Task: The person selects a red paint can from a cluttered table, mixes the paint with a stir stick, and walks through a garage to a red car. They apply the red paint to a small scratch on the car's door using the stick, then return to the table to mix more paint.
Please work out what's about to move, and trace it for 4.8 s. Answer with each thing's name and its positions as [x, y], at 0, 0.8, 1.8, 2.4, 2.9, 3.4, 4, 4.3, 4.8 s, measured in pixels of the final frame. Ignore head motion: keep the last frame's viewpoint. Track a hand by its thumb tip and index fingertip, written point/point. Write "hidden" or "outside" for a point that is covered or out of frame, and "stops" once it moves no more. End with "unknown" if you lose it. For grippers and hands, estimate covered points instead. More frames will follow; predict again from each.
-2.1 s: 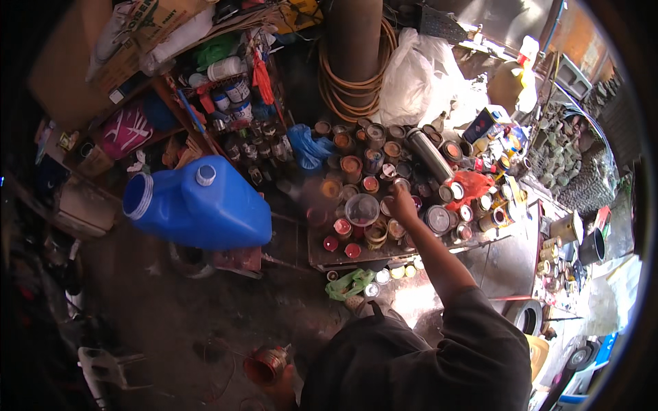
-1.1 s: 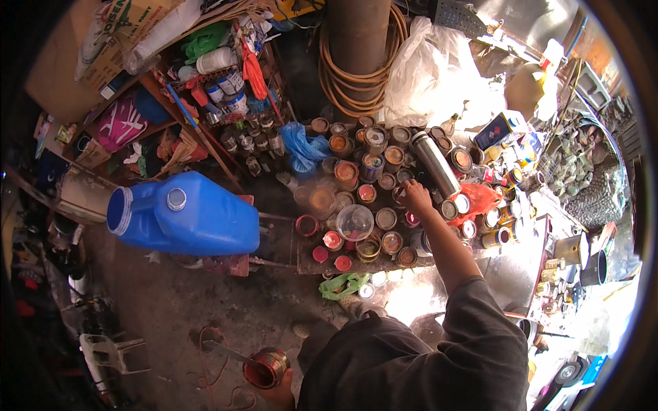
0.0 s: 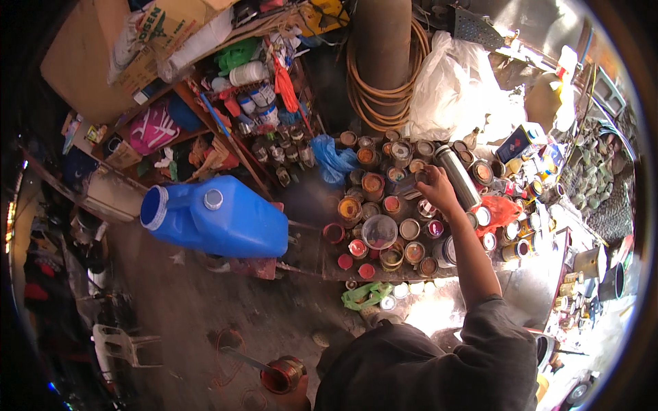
open can of red-orange paint: [282, 375] [280, 376] [282, 373] [282, 373] [271, 385] outside outside outside outside
flat metal stir stick: [250, 361] [247, 361] [251, 357] [253, 359] [248, 365] [186, 409] outside outside outside
small silver labeled paint tin: [409, 186] [326, 210] [392, 178] hidden hidden hidden hidden hidden hidden
left hand: [302, 376]/[263, 365] [292, 373]/[277, 368] [300, 373]/[265, 365] [302, 374]/[264, 367] [291, 381]/[260, 376] outside outside outside outside
right hand: [416, 184]/[424, 167] [333, 181]/[336, 194] [390, 188]/[399, 159] [407, 197]/[416, 180] [362, 244]/[360, 237] [227, 369]/[227, 365] outside outside unknown

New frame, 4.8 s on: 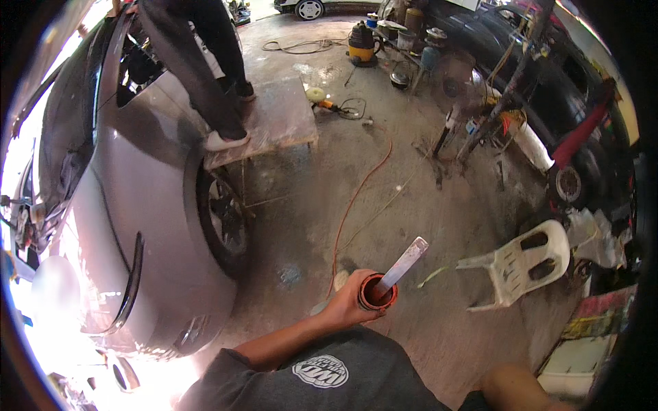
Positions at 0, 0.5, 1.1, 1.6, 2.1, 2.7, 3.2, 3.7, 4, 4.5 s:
open can of red-orange paint: [377, 292] [386, 131] [355, 60] [335, 31] [323, 15] [300, 5] [291, 1] [278, 1] outside outside
flat metal stir stick: [401, 267] [394, 116] [354, 54] [335, 27] [321, 12] [300, 4] [291, 0] outside outside outside
left hand: [384, 316]/[379, 274] [398, 143]/[383, 123] [366, 63]/[351, 57] [342, 32]/[331, 30] [329, 15]/[319, 14] [304, 6]/[297, 5] [296, 2]/[290, 0] [282, 1]/[277, 0] outside outside
right hand: [504, 332]/[529, 313] [431, 193]/[425, 182] [384, 49]/[380, 50] [394, 91]/[397, 94] [365, 52]/[368, 54] [336, 38]/[339, 40] [326, 30]/[329, 32] [285, 6]/[285, 7] [282, 1]/[281, 3] outside

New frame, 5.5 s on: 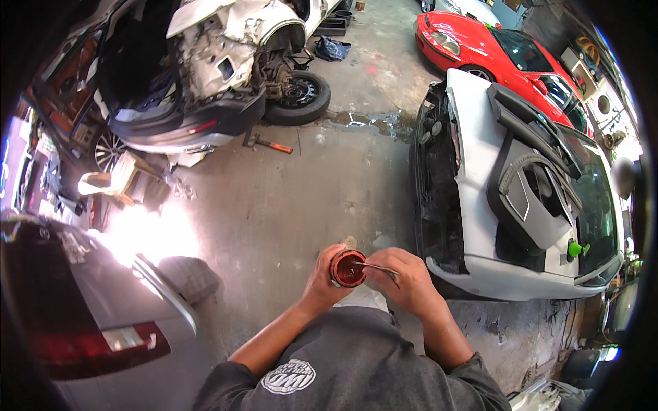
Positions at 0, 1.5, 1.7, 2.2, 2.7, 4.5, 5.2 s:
open can of red-orange paint: [349, 269] [395, 22] [397, 15] outside outside outside outside
flat metal stir stick: [374, 267] [401, 7] [404, 3] outside outside outside outside
left hand: [357, 284]/[344, 247] [399, 28]/[394, 15] [400, 21]/[395, 10] outside outside outside outside
right hand: [368, 274]/[370, 265] [402, 10]/[402, 6] [404, 4]/[404, 1] outside outside outside outside

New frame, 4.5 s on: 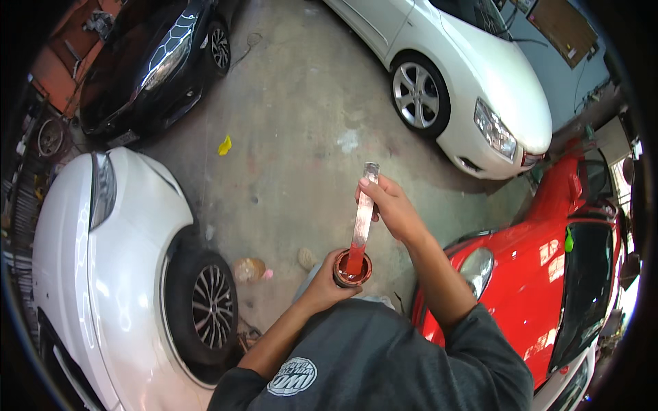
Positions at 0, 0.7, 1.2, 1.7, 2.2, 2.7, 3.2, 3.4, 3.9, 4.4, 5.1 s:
open can of red-orange paint: [352, 268] [320, 53] [297, 7] outside outside outside outside outside outside outside outside
flat metal stir stick: [363, 219] [334, 21] outside outside outside outside outside outside outside outside outside
left hand: [362, 290]/[351, 249] [327, 59]/[318, 48] [301, 8]/[295, 6] outside outside outside outside outside outside outside outside
right hand: [362, 178]/[360, 194] [340, 8]/[336, 15] outside outside outside outside outside outside outside outside outside

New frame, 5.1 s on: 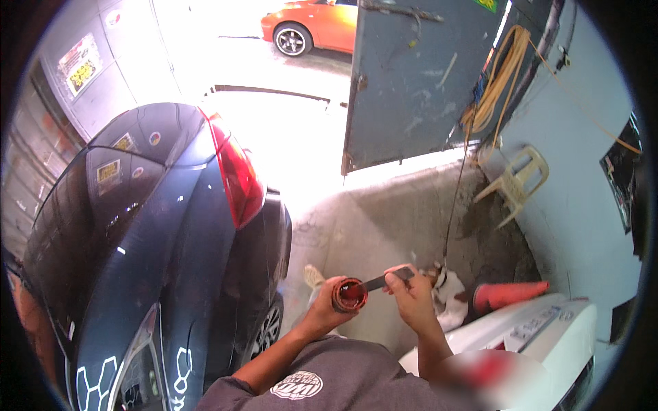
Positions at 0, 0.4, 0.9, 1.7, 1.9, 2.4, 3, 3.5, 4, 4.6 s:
open can of red-orange paint: [350, 295] [321, 178] [306, 104] [312, 56] [320, 52] [364, 47] [403, 44] [411, 29] stops
flat metal stir stick: [379, 282] [333, 144] [315, 81] [321, 43] [328, 38] [371, 33] [406, 30] [414, 20] stops
left hand: [358, 314]/[347, 279] [329, 192]/[317, 164] [315, 110]/[303, 100] [313, 59]/[314, 54] [319, 56]/[323, 49] [364, 51]/[366, 44] [404, 46]/[404, 41] [413, 32]/[410, 27] stops
right hand: [388, 277]/[387, 276] [336, 138]/[339, 142] [317, 78]/[318, 83] [322, 42]/[323, 44] [329, 37]/[331, 39] [370, 34]/[372, 33] [407, 32]/[407, 29] [415, 22]/[415, 19] [411, 18]/[411, 16] [412, 17]/[413, 16]

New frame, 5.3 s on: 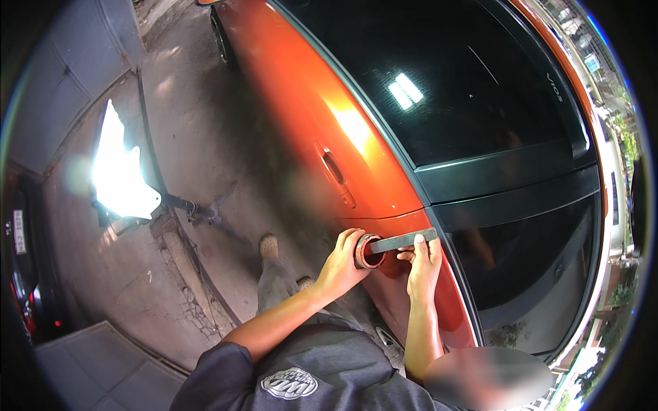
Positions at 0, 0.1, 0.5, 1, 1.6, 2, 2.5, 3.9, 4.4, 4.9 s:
open can of red-orange paint: [369, 252] [368, 246] [371, 234] [369, 228] [368, 225] [374, 225] [373, 227] [376, 229] [381, 230] [374, 235]
flat metal stir stick: [401, 241] [405, 234] [415, 218] [411, 210] [416, 205] [425, 202] [419, 206] [427, 215] [430, 218] [420, 225]
left hand: [373, 267]/[363, 231] [374, 264]/[364, 229] [374, 252]/[365, 219] [373, 247]/[362, 215] [371, 244]/[360, 215] [373, 244]/[363, 216] [373, 245]/[363, 215] [376, 244]/[365, 215] [380, 248]/[367, 217] [377, 254]/[371, 220]
right hand: [422, 235]/[416, 235] [429, 227]/[421, 227] [444, 211]/[439, 206] [439, 201]/[434, 202] [445, 195]/[442, 191] [452, 193]/[454, 181] [446, 196]/[446, 185] [457, 208]/[456, 199] [460, 211]/[460, 201] [450, 220]/[444, 219]

